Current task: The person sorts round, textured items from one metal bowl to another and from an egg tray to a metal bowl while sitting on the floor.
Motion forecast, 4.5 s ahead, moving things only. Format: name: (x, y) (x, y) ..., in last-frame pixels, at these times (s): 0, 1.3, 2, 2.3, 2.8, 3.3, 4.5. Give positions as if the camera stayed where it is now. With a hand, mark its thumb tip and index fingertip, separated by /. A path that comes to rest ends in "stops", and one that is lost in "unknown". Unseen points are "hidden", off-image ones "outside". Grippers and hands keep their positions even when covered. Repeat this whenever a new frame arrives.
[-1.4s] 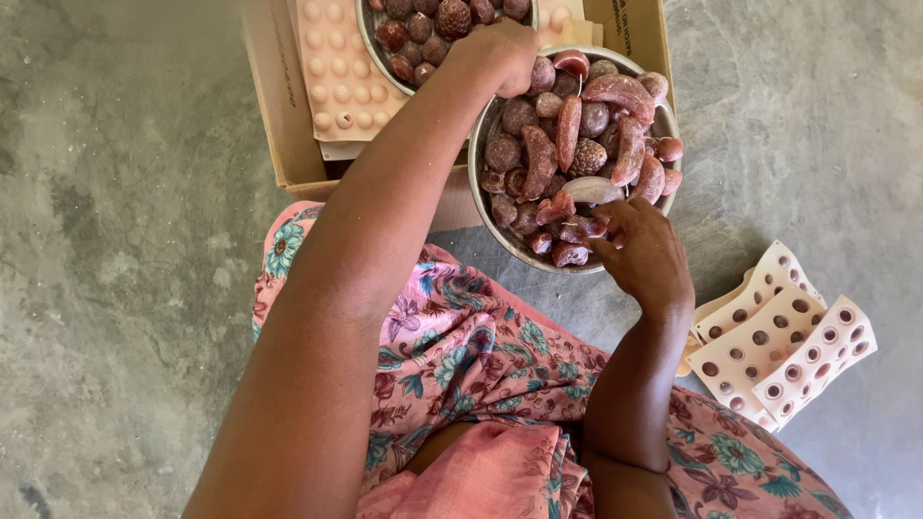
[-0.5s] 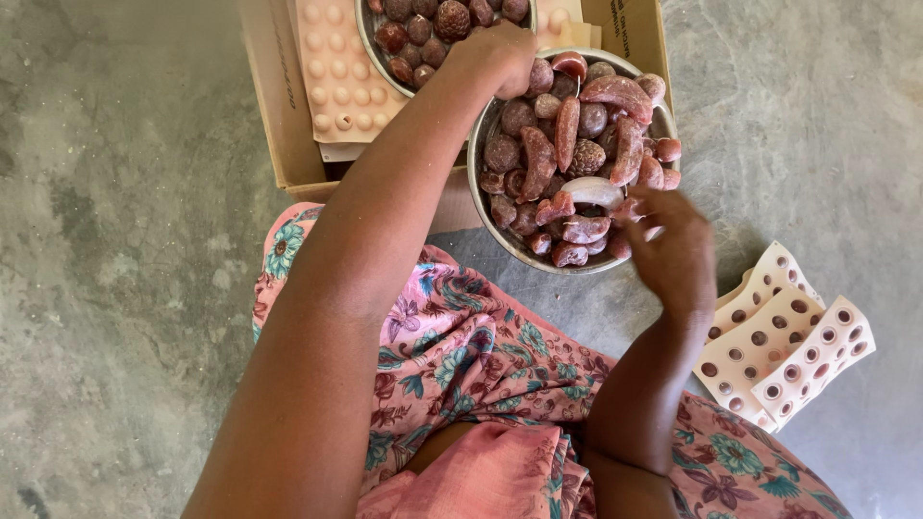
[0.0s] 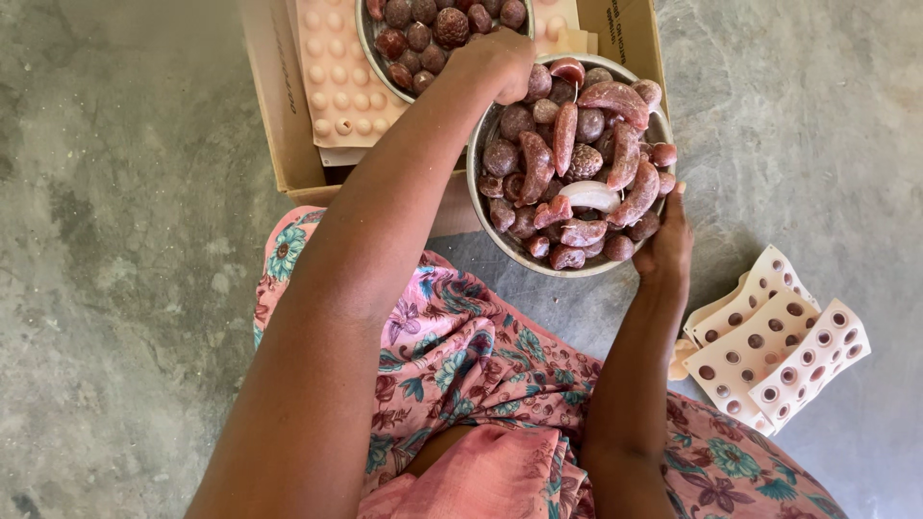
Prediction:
metal bowl of oblong and round pieces: (571, 164) (616, 166) (640, 174) (658, 174) (701, 158) (692, 138) (656, 114)
metal bowl of round pieces: (443, 32) (443, 32) (443, 32) (443, 32) (443, 32) (443, 32) (487, 126)
cardboard box: (447, 98) (447, 98) (532, 60) (545, 77) (509, 127) (525, 124) (567, 166)
left hand: (498, 91)/(513, 68) (449, 123)/(433, 110) (512, 169)/(514, 161) (508, 190)/(501, 172) (508, 205)/(463, 201) (449, 153)/(428, 145) (415, 116)/(428, 152)
right hand: (685, 184)/(657, 172) (700, 200)/(672, 171) (701, 218)/(694, 176) (713, 218)/(703, 175) (742, 220)/(730, 175) (722, 200)/(714, 154) (689, 162)/(668, 128)

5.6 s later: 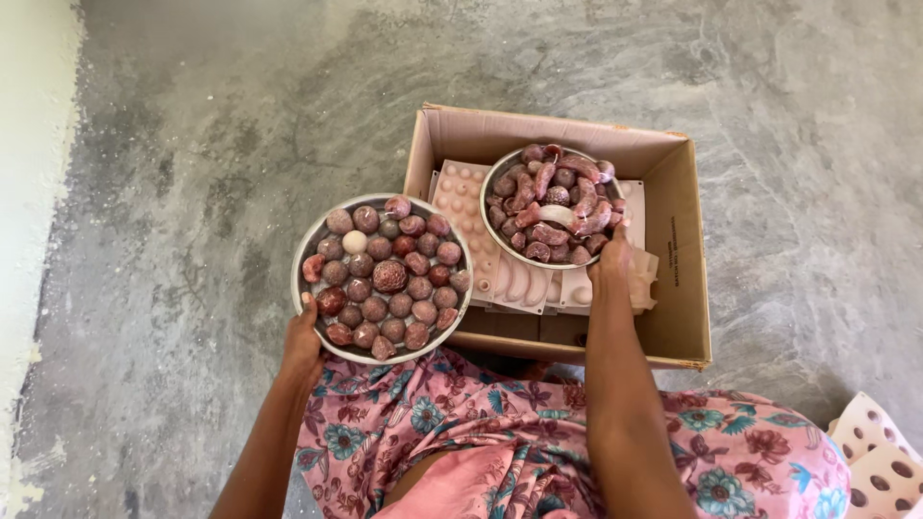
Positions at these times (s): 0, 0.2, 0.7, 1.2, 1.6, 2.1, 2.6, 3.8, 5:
metal bowl of oblong and round pieces: (552, 206) (540, 223) (544, 219) (534, 216) stops
metal bowl of round pieces: (382, 278) (387, 281) (398, 279) (381, 273) (380, 280) (381, 276) (375, 272) (374, 276) (327, 288)
mauve ball: (448, 252) (448, 252) (448, 252) (448, 252) (447, 239) (534, 225) (532, 239) hidden hidden
dusty pink ball: (460, 280) (460, 280) (460, 280) (460, 280) (460, 280) (460, 280) (460, 280) (524, 216) hidden
dark red ball: (438, 274) (438, 274) (438, 274) (438, 274) (438, 274) (438, 274) (438, 274) (438, 274) (483, 223)
left hand: (307, 294)/(336, 302) (310, 298)/(336, 303) (324, 299)/(348, 298) (329, 299)/(347, 294) (337, 299)/(356, 296) (337, 300)/(354, 298) (334, 298)/(352, 292) (341, 298)/(359, 298) (344, 296)/(362, 300)
right hand: (629, 225)/(609, 223) (613, 234)/(594, 235) (610, 230)/(600, 242) (590, 212)/(605, 217) (471, 249)/(462, 225) (547, 220)/(554, 213) (544, 230)/(555, 231) (535, 215)/(546, 203) (521, 206)/(527, 202)

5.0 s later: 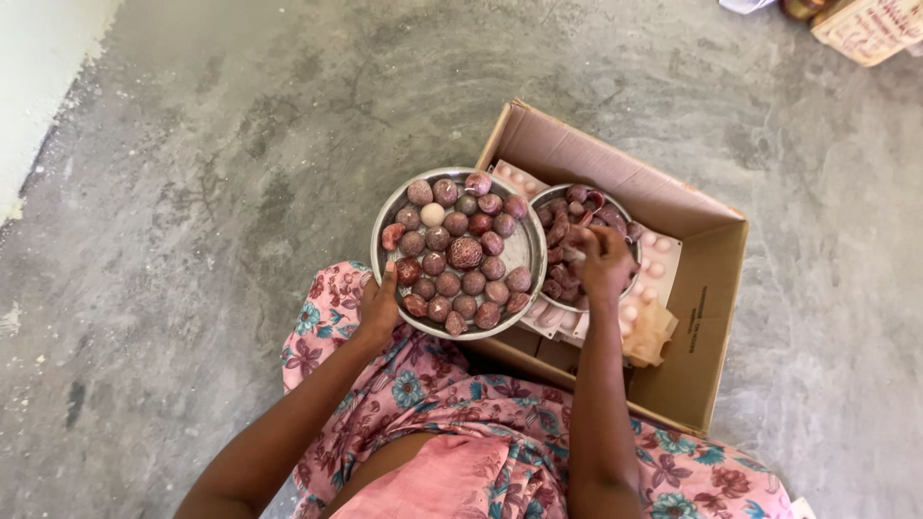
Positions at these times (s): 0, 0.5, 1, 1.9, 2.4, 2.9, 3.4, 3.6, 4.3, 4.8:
mauve ball: (518, 278) (518, 278) (547, 260) (597, 230) hidden hidden hidden hidden hidden hidden
mauve ball: (503, 223) (503, 223) (503, 223) (503, 223) (503, 223) (517, 224) (572, 212) (607, 222) hidden hidden
dusty pink ball: (515, 206) (515, 206) (515, 206) (515, 206) (515, 206) (515, 206) (515, 206) (515, 206) (530, 206) (646, 255)
left hand: (389, 265)/(399, 274) (389, 264)/(395, 269) (405, 230)/(405, 241) (394, 254)/(403, 254) (396, 260)/(404, 260) (409, 261)/(405, 252) stops
right hand: (585, 234)/(591, 233) (572, 252)/(584, 242) (520, 240)/(520, 227) (593, 233)/(605, 232) (616, 246)/(618, 225) (533, 234)/(528, 215) (580, 219)/(581, 203) (618, 226)/(615, 211) (533, 226)/(540, 194) (635, 247)/(651, 247)

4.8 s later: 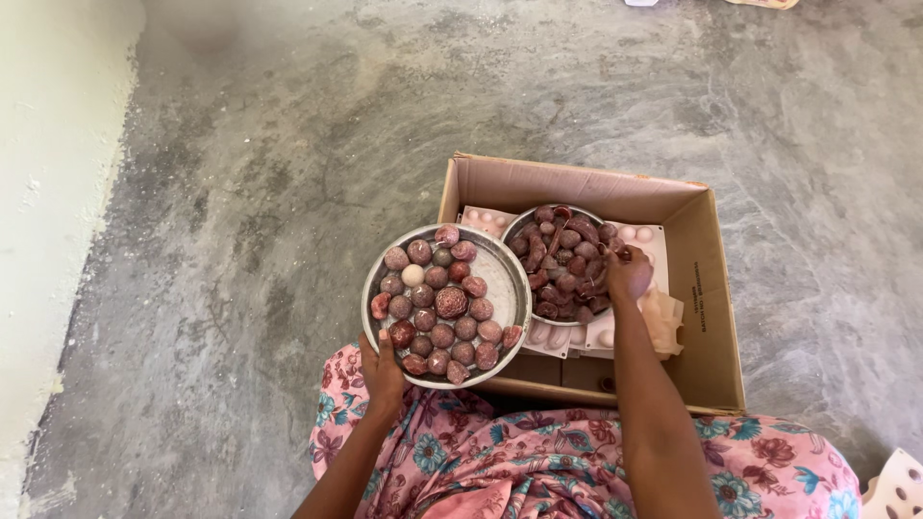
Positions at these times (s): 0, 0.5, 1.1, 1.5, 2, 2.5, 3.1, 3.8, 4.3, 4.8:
mauve ball: (463, 251) (463, 251) (504, 235) (548, 218) (543, 217) (549, 213) stops
pinkish brown ball: (475, 287) (475, 287) (475, 287) (475, 287) (475, 287) (480, 284) (618, 233) (600, 242) (613, 235) (613, 235)
pinkish brown ball: (480, 308) (480, 308) (480, 308) (480, 308) (480, 308) (480, 308) (480, 308) (480, 308) (503, 294) (574, 263)
right hand: (604, 249)/(620, 244) (552, 235)/(557, 224) (498, 249)/(503, 238) (557, 236)/(548, 219) (542, 244)/(544, 226) (473, 282)/(484, 278) (628, 228)/(632, 227) (589, 241)/(601, 225) (495, 295)/(496, 285) (572, 265)/(575, 260)

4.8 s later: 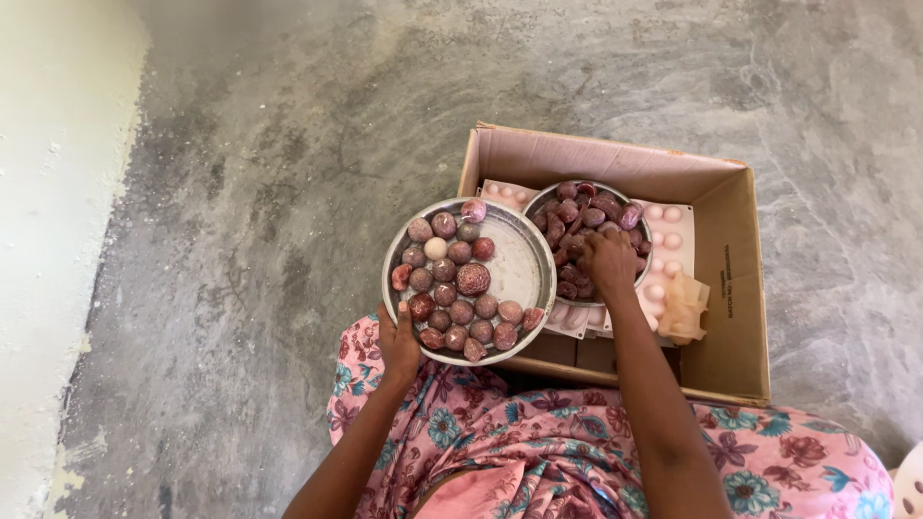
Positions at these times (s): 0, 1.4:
right hand: (585, 247)/(588, 241) (571, 224)/(568, 214)

